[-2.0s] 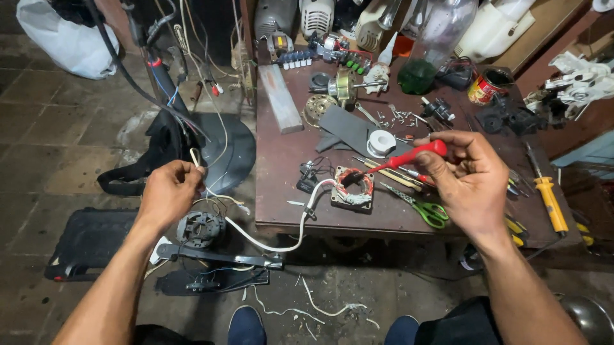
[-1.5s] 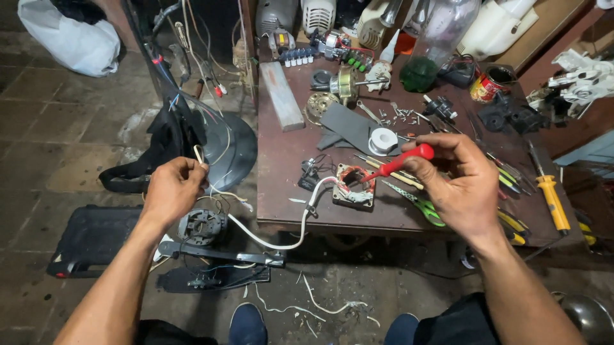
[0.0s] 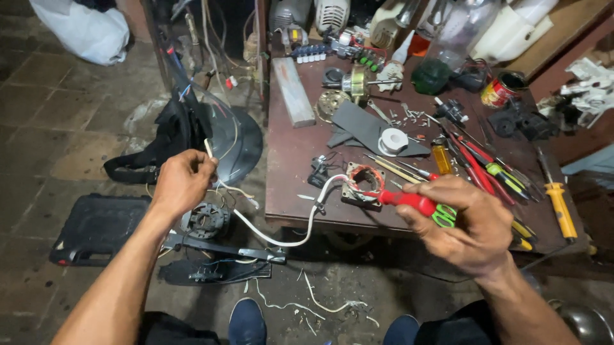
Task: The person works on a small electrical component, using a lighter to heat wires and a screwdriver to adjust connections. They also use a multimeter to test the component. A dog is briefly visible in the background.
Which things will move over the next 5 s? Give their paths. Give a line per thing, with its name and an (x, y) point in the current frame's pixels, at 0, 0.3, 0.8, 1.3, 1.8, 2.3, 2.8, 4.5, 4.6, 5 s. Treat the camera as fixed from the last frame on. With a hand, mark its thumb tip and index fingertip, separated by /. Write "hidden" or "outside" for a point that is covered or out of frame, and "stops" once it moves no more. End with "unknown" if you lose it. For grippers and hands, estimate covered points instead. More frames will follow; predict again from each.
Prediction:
red screwdriver: (395, 198) (423, 172) (414, 151) (414, 153) (408, 149) (404, 149) (416, 150) (376, 259) (380, 259) (386, 285)
thin white wire: (210, 153) (214, 153) (215, 150) (227, 140) (224, 139) (230, 137) stops
left hand: (213, 158)/(216, 171) (218, 161)/(219, 170) (219, 161)/(217, 165) (229, 148)/(223, 164) (226, 145)/(219, 159) (229, 145)/(225, 160) stops
right hand: (402, 208)/(426, 196) (428, 175)/(454, 159) (418, 152)/(433, 134) (413, 168)/(430, 145) (405, 166)/(425, 142) (402, 165)/(420, 139) (415, 162)/(435, 135) (376, 281)/(382, 268) (382, 284)/(391, 272) (385, 309)/(390, 293)

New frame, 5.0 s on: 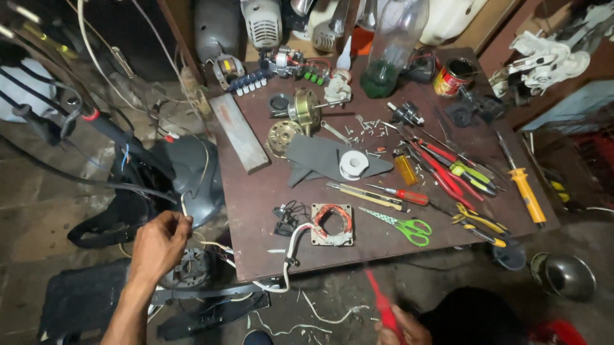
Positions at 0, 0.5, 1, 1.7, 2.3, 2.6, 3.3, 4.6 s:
red screwdriver: (380, 299) (369, 288) (369, 287) (362, 289) (357, 285) (365, 286) (390, 287) (344, 197)
right hand: (384, 324)/(386, 305) (376, 311)/(381, 295) (376, 312)/(382, 294) (371, 322)/(375, 305) (369, 324)/(368, 306) unknown

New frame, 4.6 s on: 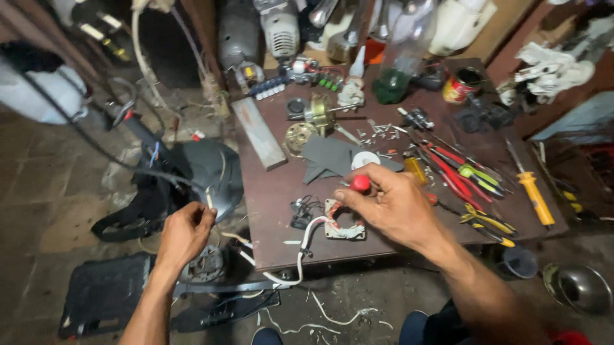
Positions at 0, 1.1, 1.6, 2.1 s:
red screwdriver: (357, 186) (348, 199) (354, 188) (289, 105)
thin white wire: (210, 201) (233, 190) (246, 188) (248, 191)
left hand: (212, 213)/(211, 220) (233, 204)/(233, 190) (248, 199)/(246, 184) (249, 199)/(250, 189)
right hand: (342, 198)/(349, 187) (336, 207)/(341, 191) (339, 190)/(347, 186) (287, 121)/(285, 117)

